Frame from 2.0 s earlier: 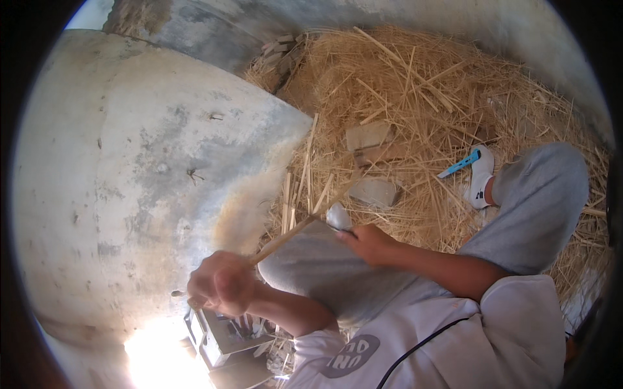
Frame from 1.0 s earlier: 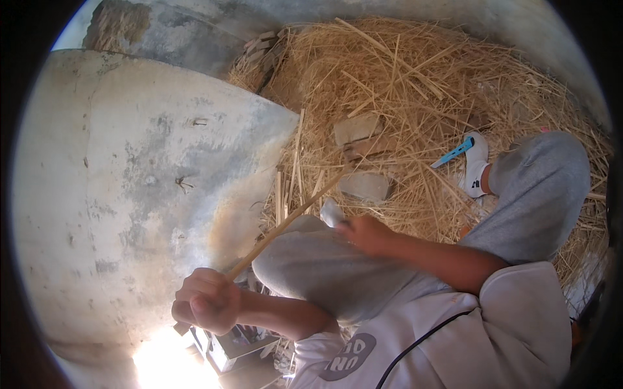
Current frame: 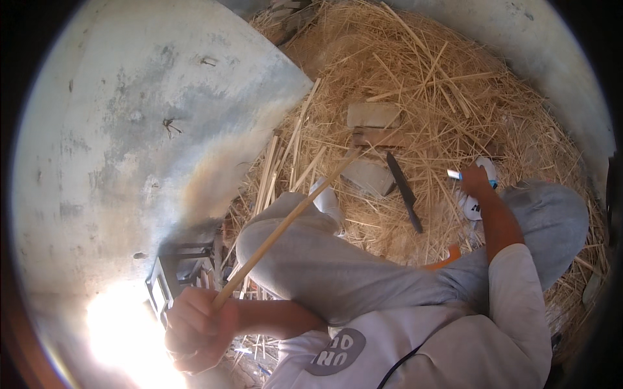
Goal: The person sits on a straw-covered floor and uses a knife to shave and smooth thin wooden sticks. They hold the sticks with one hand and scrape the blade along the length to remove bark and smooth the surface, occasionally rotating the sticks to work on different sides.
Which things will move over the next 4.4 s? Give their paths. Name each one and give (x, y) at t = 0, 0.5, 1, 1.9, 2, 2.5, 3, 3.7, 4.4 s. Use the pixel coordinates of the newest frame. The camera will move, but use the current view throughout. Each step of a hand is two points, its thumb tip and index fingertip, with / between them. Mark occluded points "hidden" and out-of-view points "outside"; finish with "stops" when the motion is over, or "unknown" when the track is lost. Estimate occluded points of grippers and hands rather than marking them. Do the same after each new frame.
long thin wooden stick: (283, 226) (324, 234) (454, 166) (375, 132) (391, 122) (393, 127) (382, 131) (368, 121) (372, 150)
blue utility knife: (473, 179) (447, 189) (517, 111) (471, 160) (468, 180) (447, 152) (425, 114) (393, 139) (397, 120)
left hand: (175, 359)/(198, 347) outside outside (369, 150)/(395, 165) (379, 152)/(404, 165) (397, 161)/(408, 168) (388, 154)/(400, 168) (383, 175)/(398, 183) (387, 171)/(393, 179)
right hand: (463, 179)/(465, 172) (393, 110)/(382, 133) (455, 46)/(435, 45) (410, 119)/(429, 119) (406, 126)/(425, 126) (415, 106)/(422, 109) (396, 72)/(406, 86) (380, 120)/(390, 114) (385, 109)/(389, 104)

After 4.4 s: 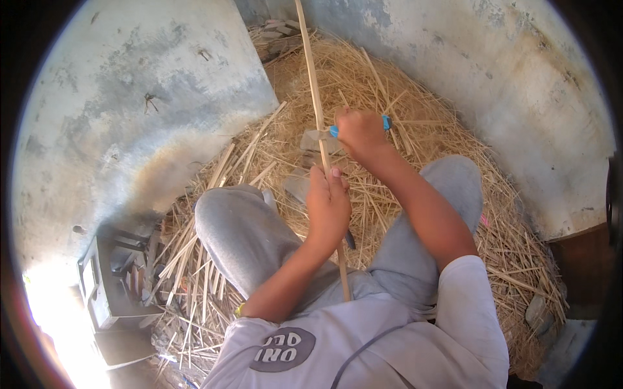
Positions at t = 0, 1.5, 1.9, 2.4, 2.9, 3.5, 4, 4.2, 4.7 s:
long thin wooden stick: (324, 151) (334, 143) (343, 144) (312, 145) (282, 157) (239, 157) (224, 202) (245, 197) (265, 194)
large black knife: (349, 238) (349, 238) (349, 238) (349, 238) (349, 238) (364, 175) (308, 198) (305, 195) (285, 170)
blue utility knife: (349, 128) (354, 127) (370, 118) (379, 142) (390, 191) stops
left hand: (333, 168)/(336, 178) (336, 158)/(347, 167) (340, 160)/(349, 176) (314, 156)/(324, 153) (277, 170)/(282, 158) (215, 143)/(283, 155) (199, 186)/(228, 190) (190, 200)/(225, 205) (180, 231)/(221, 224)
right hand: (340, 127)/(344, 123) (340, 131)/(349, 131) (357, 119)/(364, 119) (378, 155)/(385, 154) (361, 204)/(367, 202) (360, 177)/(358, 187) (305, 207)/(317, 210) stops

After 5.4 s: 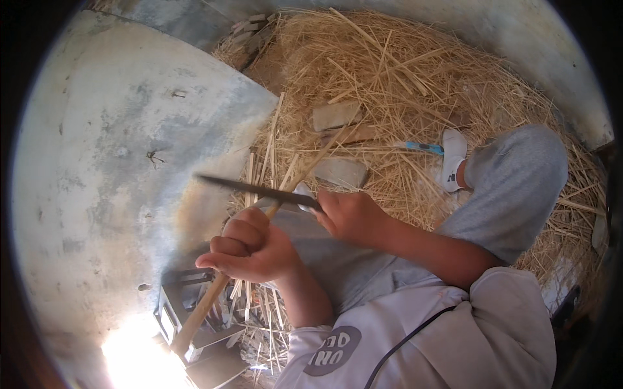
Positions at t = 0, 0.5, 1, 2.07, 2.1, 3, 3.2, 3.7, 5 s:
long thin wooden stick: (272, 211) (281, 203) (290, 204) (282, 200) (281, 202) (290, 204) (285, 206) (290, 196) (285, 195)
large black knife: (263, 192) (314, 180) (274, 173) (317, 180) (312, 180) (274, 192) (266, 194) (295, 166) hidden
left hand: (195, 260)/(242, 255) (213, 248)/(253, 262) (241, 252)/(267, 264) (223, 242)/(254, 260) (219, 243)/(253, 261) (225, 232)/(260, 251) (225, 228)/(256, 247) (219, 234)/(253, 253) (221, 239)/(246, 259)
right hand: (320, 208)/(329, 200) (328, 193)/(340, 190) (325, 198)/(334, 193) (328, 194)/(339, 195) (324, 200)/(335, 200) (321, 207)/(332, 197) (319, 217)/(326, 203) (338, 190)/(342, 185) (330, 204)/(338, 196)

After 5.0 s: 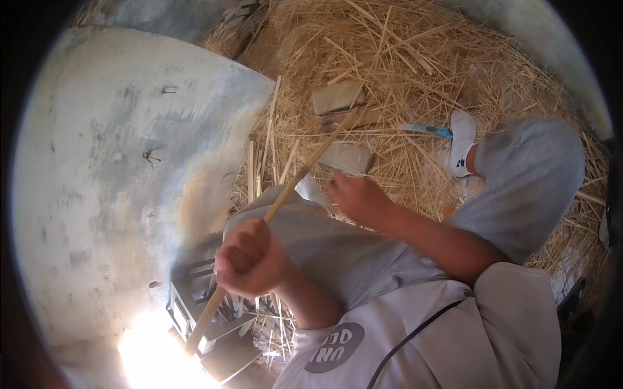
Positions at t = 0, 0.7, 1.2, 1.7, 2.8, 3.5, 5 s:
long thin wooden stick: (278, 202) (259, 217) (263, 218) (271, 207) (292, 192) (294, 182) (283, 193)
large black knife: hidden (247, 205) (250, 203) (256, 190) (329, 160) hidden (276, 168)
left hand: (214, 258)/(244, 271) (201, 257)/(231, 269) (206, 253)/(238, 266) (208, 250)/(239, 264) (240, 259)/(261, 270) (217, 247)/(241, 266) (214, 242)/(242, 260)
right hand: (331, 199)/(339, 190) (308, 222)/(315, 209) (311, 215)/(316, 203) (314, 209)/(320, 200) (333, 170)/(342, 167) (316, 194)/(325, 183) (317, 188)/(325, 185)

